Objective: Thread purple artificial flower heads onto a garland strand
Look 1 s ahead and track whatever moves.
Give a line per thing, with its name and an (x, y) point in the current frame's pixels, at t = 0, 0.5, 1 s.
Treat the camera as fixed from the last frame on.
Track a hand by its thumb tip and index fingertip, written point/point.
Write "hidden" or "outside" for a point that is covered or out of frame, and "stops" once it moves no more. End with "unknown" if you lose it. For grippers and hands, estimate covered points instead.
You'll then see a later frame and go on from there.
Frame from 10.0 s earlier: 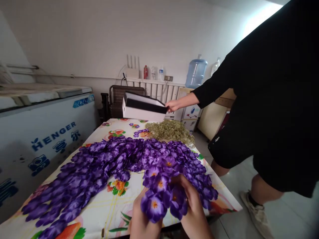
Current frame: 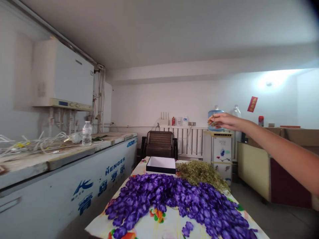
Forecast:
right hand: (208, 118)/(206, 120) (260, 103)/(257, 109) unknown

